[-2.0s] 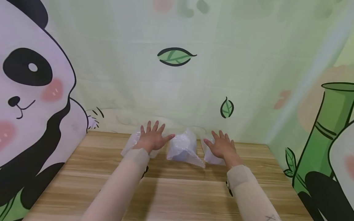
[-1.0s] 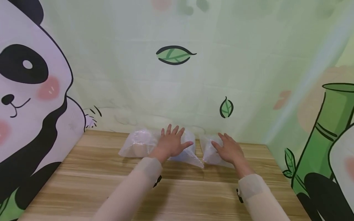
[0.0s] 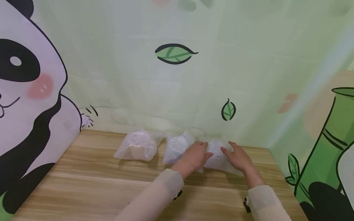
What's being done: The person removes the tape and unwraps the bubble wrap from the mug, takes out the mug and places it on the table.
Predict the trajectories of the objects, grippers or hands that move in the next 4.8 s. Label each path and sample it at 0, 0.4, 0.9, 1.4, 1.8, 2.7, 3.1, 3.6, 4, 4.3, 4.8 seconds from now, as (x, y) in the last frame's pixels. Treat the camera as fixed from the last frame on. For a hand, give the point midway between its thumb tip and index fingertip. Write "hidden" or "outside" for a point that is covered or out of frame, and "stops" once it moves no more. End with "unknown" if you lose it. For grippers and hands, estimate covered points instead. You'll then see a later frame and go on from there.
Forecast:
clear bubble wrap sheet: (218, 156) (219, 155) (219, 155) (219, 155) (221, 156) (225, 157) (226, 158) (228, 162) (229, 167) (226, 173) (218, 181)
white mug with dark handle: (218, 153) (219, 153) (219, 153) (219, 153) (220, 153) (225, 154) (226, 154) (228, 157) (228, 161) (225, 166) (216, 175)
left hand: (205, 145) (206, 146) (206, 147) (206, 148) (208, 147) (212, 147) (213, 148) (214, 150) (214, 154) (212, 159) (203, 168)
right hand: (220, 142) (220, 145) (219, 145) (219, 145) (221, 144) (227, 144) (228, 145) (229, 147) (230, 150) (228, 155) (220, 164)

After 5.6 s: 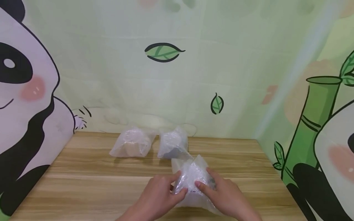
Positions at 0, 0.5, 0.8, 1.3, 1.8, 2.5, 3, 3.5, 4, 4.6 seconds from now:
clear bubble wrap sheet: (191, 182) (184, 185) (181, 186) (175, 184) (175, 183) (177, 183) (180, 183) (184, 185) stops
white mug with dark handle: (191, 180) (184, 183) (181, 184) (175, 183) (176, 182) (177, 182) (180, 181) (184, 181) (186, 182) (187, 182)
left hand: (182, 174) (176, 177) (172, 177) (167, 177) (167, 176) (167, 178) (172, 174) (179, 174) stops
right hand: (198, 170) (190, 173) (187, 173) (181, 173) stops

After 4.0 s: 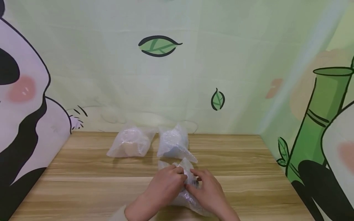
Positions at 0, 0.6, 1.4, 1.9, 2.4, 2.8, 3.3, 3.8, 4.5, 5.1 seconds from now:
left hand: (180, 175) (180, 176) (182, 174) (184, 174) (184, 175) (181, 175) (181, 174) (182, 173) (181, 172) (182, 168)

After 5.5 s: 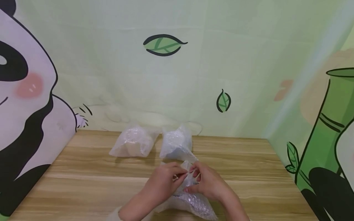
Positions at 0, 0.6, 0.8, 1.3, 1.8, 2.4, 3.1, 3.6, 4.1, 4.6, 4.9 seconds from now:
clear bubble wrap sheet: (184, 192) (179, 191) (178, 191) (176, 191) (175, 190) (175, 191) (176, 189) (176, 188) (173, 188) stops
left hand: (184, 170) (177, 166) (174, 165) (163, 167) (149, 162) (146, 156) (178, 173) (174, 174) (169, 176) stops

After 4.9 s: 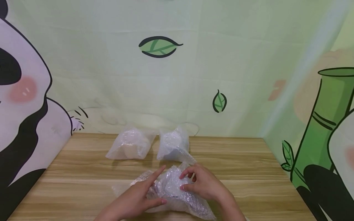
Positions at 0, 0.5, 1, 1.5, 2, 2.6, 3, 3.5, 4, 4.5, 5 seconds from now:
clear bubble wrap sheet: (170, 190) (170, 191) (171, 190) (170, 191) (170, 191) (170, 191) (173, 190) (175, 188) (177, 188) stops
left hand: (165, 177) (163, 177) (166, 178) (165, 179) (164, 179) (166, 179) (174, 176) (177, 175) stops
right hand: (179, 178) (179, 179) (179, 178) (179, 179) (179, 178) (179, 178) (179, 178) (181, 178) (179, 182) (181, 182) (188, 178)

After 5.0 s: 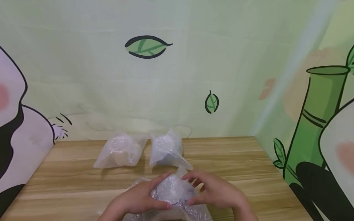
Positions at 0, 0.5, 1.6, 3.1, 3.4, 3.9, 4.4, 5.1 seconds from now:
right hand: (183, 184) (193, 172) (199, 171) (189, 184) (189, 184) (188, 185) stops

